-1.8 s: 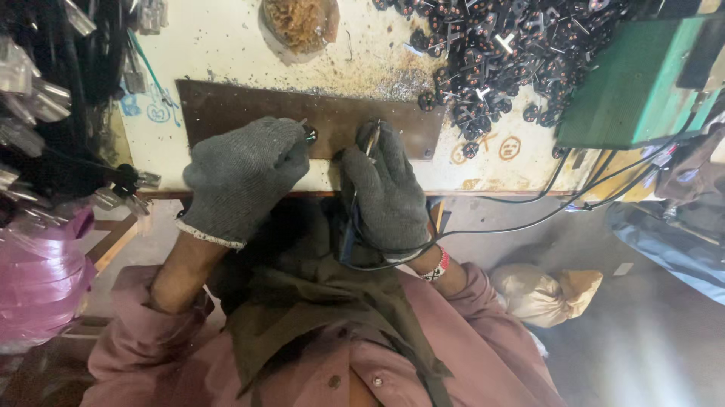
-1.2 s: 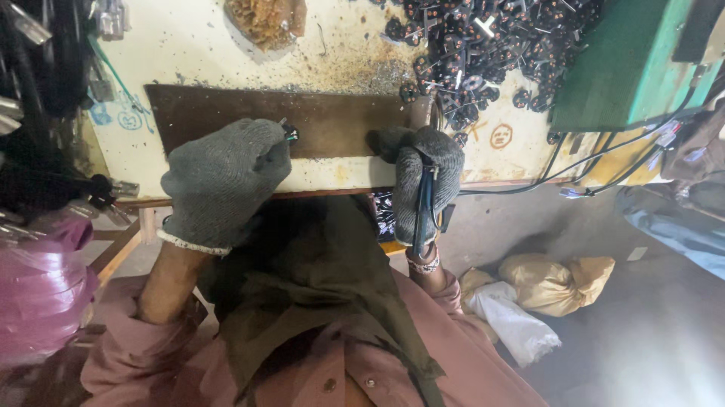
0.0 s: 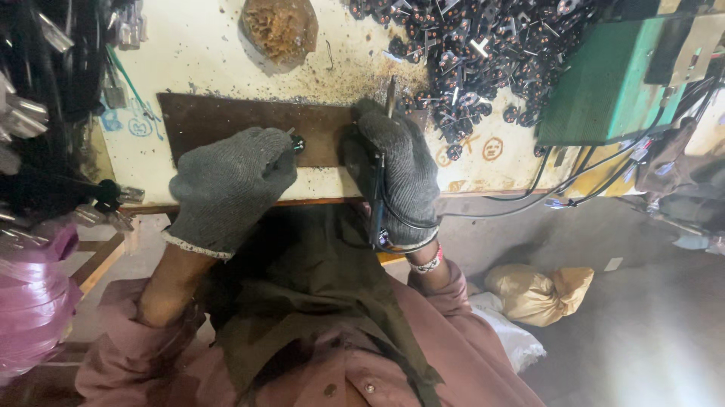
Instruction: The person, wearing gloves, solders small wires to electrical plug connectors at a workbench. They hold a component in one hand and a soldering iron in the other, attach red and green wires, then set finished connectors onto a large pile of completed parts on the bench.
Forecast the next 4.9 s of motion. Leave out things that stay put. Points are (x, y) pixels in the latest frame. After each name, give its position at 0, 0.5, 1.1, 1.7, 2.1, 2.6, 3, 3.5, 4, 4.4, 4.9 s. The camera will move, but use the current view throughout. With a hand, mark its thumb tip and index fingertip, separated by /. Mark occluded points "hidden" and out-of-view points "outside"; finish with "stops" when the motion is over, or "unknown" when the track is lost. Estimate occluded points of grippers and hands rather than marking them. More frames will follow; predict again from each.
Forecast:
soldering iron with blue handle: (381, 164) (389, 179) (357, 202) (371, 197) (372, 183) (383, 184) (394, 181) (368, 189) (358, 187) stops
black cable with red and green wires: (296, 146) (299, 150) (295, 163) (297, 161) (299, 155) (318, 159) (242, 7) (298, 161) (313, 177) (313, 159) (314, 156)
round black plug connector: (297, 142) (303, 147) (308, 139) (304, 137) (307, 134) (325, 147) (314, 146) (300, 143) (318, 158) stops
left hand: (285, 153)/(282, 152) (293, 151)/(284, 159) (297, 176)/(292, 162) (295, 175)/(292, 168) (297, 173)/(297, 164) (308, 168)/(310, 167) (225, 32)/(219, 34) (295, 173)/(291, 168) (301, 187)/(303, 174) (307, 170)/(303, 159) (306, 155)/(297, 158)
right hand: (354, 150)/(365, 124) (358, 167)/(360, 143) (317, 194)/(332, 168) (319, 184)/(335, 162) (323, 179)/(325, 157) (332, 175)/(348, 161) (353, 158)/(374, 147) (329, 172)/(350, 160) (327, 178)/(338, 158) (327, 176)/(333, 155) (314, 171)/(328, 144)

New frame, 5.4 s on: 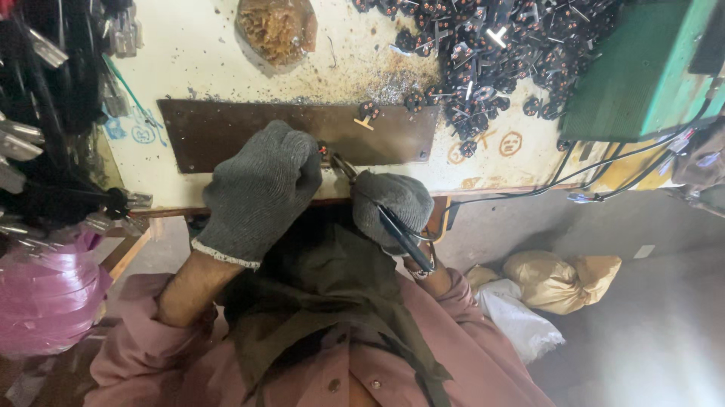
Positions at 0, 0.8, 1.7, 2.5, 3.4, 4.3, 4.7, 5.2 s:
soldering iron with blue handle: (383, 213) (377, 208) (369, 210) (401, 201) (419, 127) (392, 190) (383, 202) (423, 124)
black cable with red and green wires: (321, 153) (321, 151) (322, 148) (321, 149) (280, 151) (322, 156) (283, 169) hidden
round black plug connector: (324, 150) (323, 146) (324, 146) (323, 146) (284, 148) (326, 153) (331, 150) hidden
left hand: (311, 154)/(305, 157) (316, 160)/(308, 157) (316, 170)/(311, 157) (313, 158)/(309, 155) (275, 161)/(270, 159) (316, 163)/(311, 166) (277, 192)/(264, 170) (443, 212)/(438, 172)
right hand: (360, 199)/(360, 182) (354, 198)/(357, 183) (342, 200)/(352, 187) (380, 188)/(388, 172) (373, 99)/(386, 82) (362, 176)/(362, 165) (359, 174)/(358, 156) (387, 162)/(402, 137)

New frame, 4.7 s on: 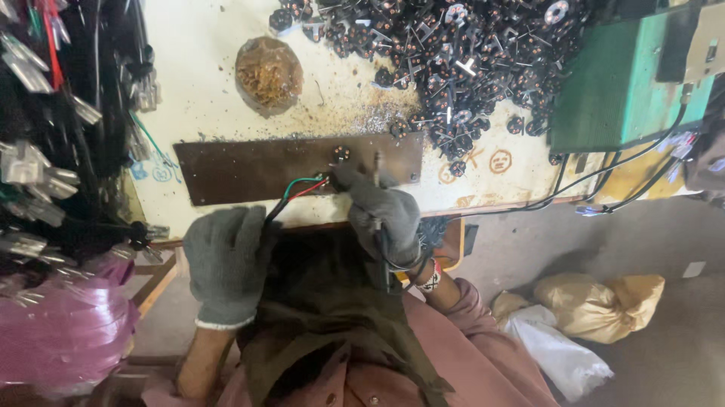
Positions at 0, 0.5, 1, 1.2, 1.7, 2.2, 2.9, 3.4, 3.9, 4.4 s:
soldering iron with blue handle: (378, 224) (414, 149) (391, 203) (393, 202) (414, 214) (388, 212) (379, 217) (381, 214) (375, 214) (412, 205)
black cable with red and green wires: hidden hidden hidden hidden (317, 203) (310, 210) (313, 216) (318, 224) (313, 227) (306, 190)
left hand: (282, 220)/(268, 201) (423, 227)/(414, 190) (60, 56)/outside (159, 153)/(139, 89) (290, 221)/(288, 213) (290, 229)/(290, 215) (297, 225)/(295, 217) (306, 238)/(305, 218) (309, 235)/(308, 221) (301, 204)/(294, 197)
right hand: (355, 199)/(352, 183) (383, 187)/(397, 163) (375, 182)/(379, 167) (368, 184)/(375, 164) (372, 192)/(375, 197) (341, 213)/(342, 201) (328, 220)/(352, 190) (337, 219)/(348, 195) (328, 216)/(349, 180) (358, 194)/(397, 166)

